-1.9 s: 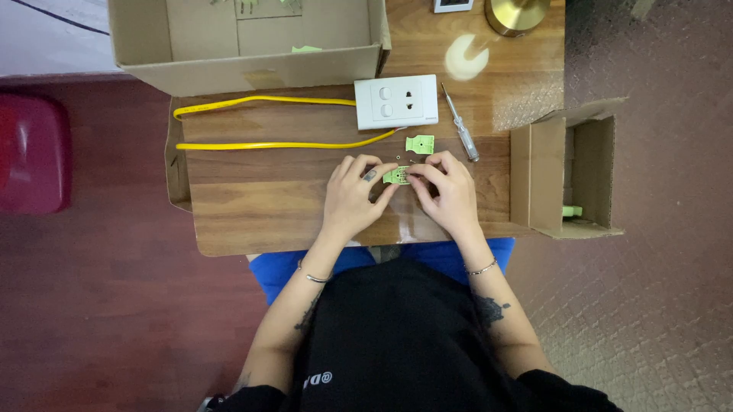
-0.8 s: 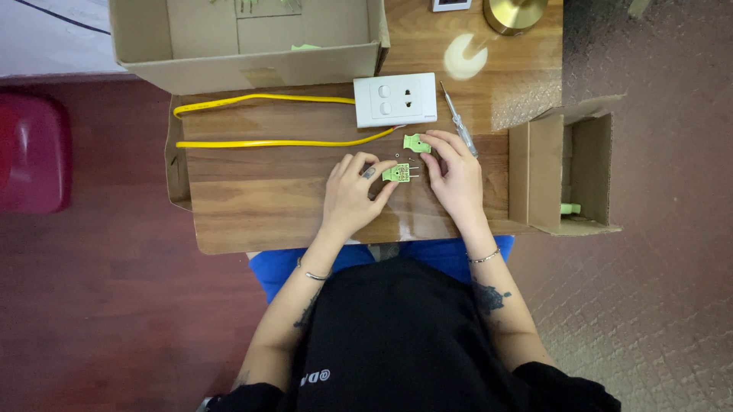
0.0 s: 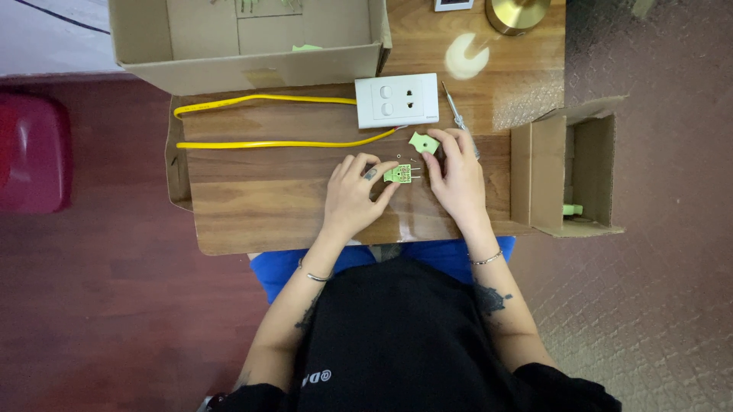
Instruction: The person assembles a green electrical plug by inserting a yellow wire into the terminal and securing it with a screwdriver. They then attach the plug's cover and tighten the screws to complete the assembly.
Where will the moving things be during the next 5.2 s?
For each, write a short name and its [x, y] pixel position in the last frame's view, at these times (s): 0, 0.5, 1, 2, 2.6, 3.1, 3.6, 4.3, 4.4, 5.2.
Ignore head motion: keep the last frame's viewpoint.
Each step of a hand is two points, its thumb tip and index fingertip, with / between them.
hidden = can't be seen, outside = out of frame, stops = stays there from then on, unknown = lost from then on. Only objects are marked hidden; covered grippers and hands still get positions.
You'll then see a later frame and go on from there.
green plug cover: [424, 143] [425, 143] [411, 164] [398, 177] [400, 174] hidden hidden hidden hidden hidden
small metal nut: [399, 156] [399, 156] [399, 156] [399, 156] [399, 156] [399, 156] [389, 158] [377, 162] [378, 162] hidden
left hand: [395, 187]/[395, 167] [395, 187]/[396, 166] [394, 186]/[394, 151] [396, 185]/[393, 165] [393, 180]/[393, 172] [390, 185]/[391, 171] [376, 163]/[395, 161] [376, 165]/[373, 161] [375, 163]/[374, 162] [393, 175]/[392, 173]
right hand: [427, 154]/[430, 132] [424, 156]/[431, 135] [412, 177]/[412, 153] [404, 186]/[399, 168] [407, 181]/[407, 171] [408, 179]/[410, 172] [406, 181]/[408, 163] stops

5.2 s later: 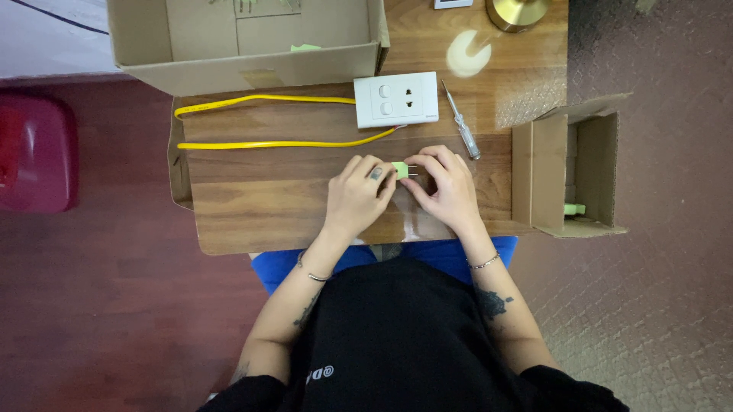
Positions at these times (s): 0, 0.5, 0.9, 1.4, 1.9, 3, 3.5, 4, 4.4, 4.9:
green plug body with prongs: [400, 169] [400, 169] [399, 169] [398, 169] [399, 168] [395, 164] [391, 153] [394, 156] stops
small metal screw: hidden hidden hidden hidden hidden [414, 157] [409, 160] [408, 158] [396, 158] [397, 159]
left hand: [392, 175]/[391, 173] [395, 175]/[393, 171] [394, 181]/[392, 179] [392, 182]/[391, 180] [391, 180]/[393, 177] [386, 178]/[392, 162] [381, 159]/[388, 148] [384, 159]/[392, 150] stops
right hand: [405, 180]/[406, 161] [405, 180]/[406, 162] [404, 180]/[406, 162] [404, 179]/[405, 161] [404, 178]/[405, 160] [422, 159]/[417, 156] [413, 160]/[412, 157] [410, 156]/[409, 158] [402, 154]/[401, 157] [402, 155]/[400, 156]

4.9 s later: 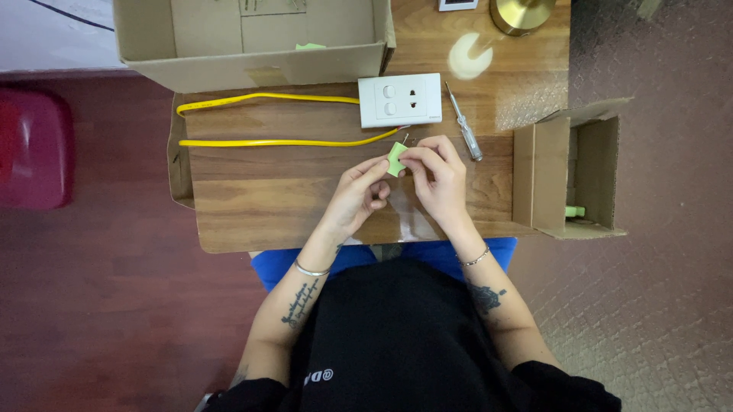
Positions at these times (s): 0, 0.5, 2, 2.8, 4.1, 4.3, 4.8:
clear-handled screwdriver: [464, 124] [464, 123] [437, 184] [434, 183] stops
right hand: [405, 155]/[403, 156] [456, 139]/[462, 125] [446, 193]/[447, 189] [441, 194]/[439, 190] [441, 178]/[447, 169] stops

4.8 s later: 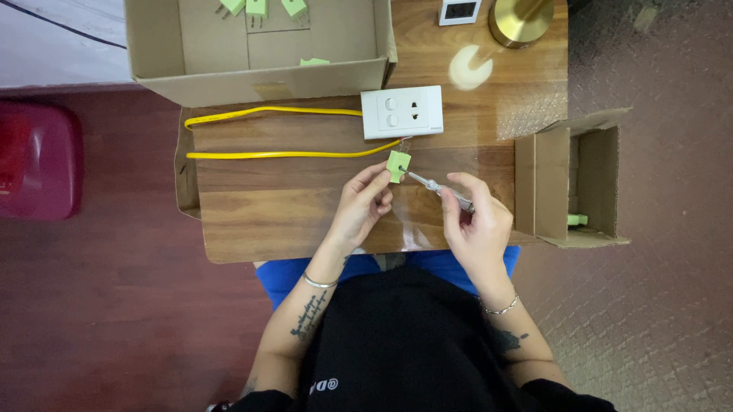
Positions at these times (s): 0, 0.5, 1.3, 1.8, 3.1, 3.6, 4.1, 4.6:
right hand: [448, 192]/[449, 181] [443, 197]/[449, 191] [449, 196]/[453, 191] [446, 198]/[447, 193] [446, 191]/[444, 188] [447, 198]/[450, 193] [445, 188]/[458, 199] [446, 195]/[449, 191]

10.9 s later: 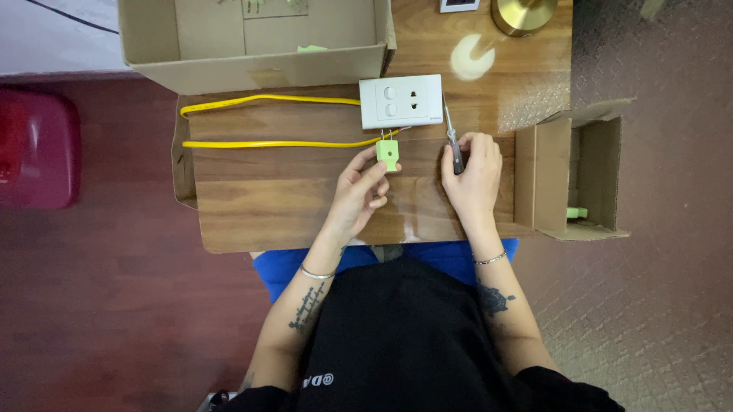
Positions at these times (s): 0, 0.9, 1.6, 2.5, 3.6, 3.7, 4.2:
green plug body with prongs: [387, 154] [441, 172] [547, 181] hidden [598, 187] stops
green plug cover: [388, 154] [443, 175] [547, 183] hidden [599, 187] stops
clear-handled screwdriver: [452, 136] [472, 141] stops
left hand: [384, 164]/[385, 149] [446, 176]/[444, 160] [543, 188]/[548, 167] [573, 174]/[580, 173] [579, 165]/[595, 169] [585, 163]/[597, 168] [325, 25]/[336, 18]
right hand: [448, 151]/[460, 148] [461, 152]/[467, 141] [471, 161]/[480, 137] [483, 153]/[486, 145] [476, 162]/[479, 150] [476, 165]/[478, 153] [472, 160]/[472, 154]

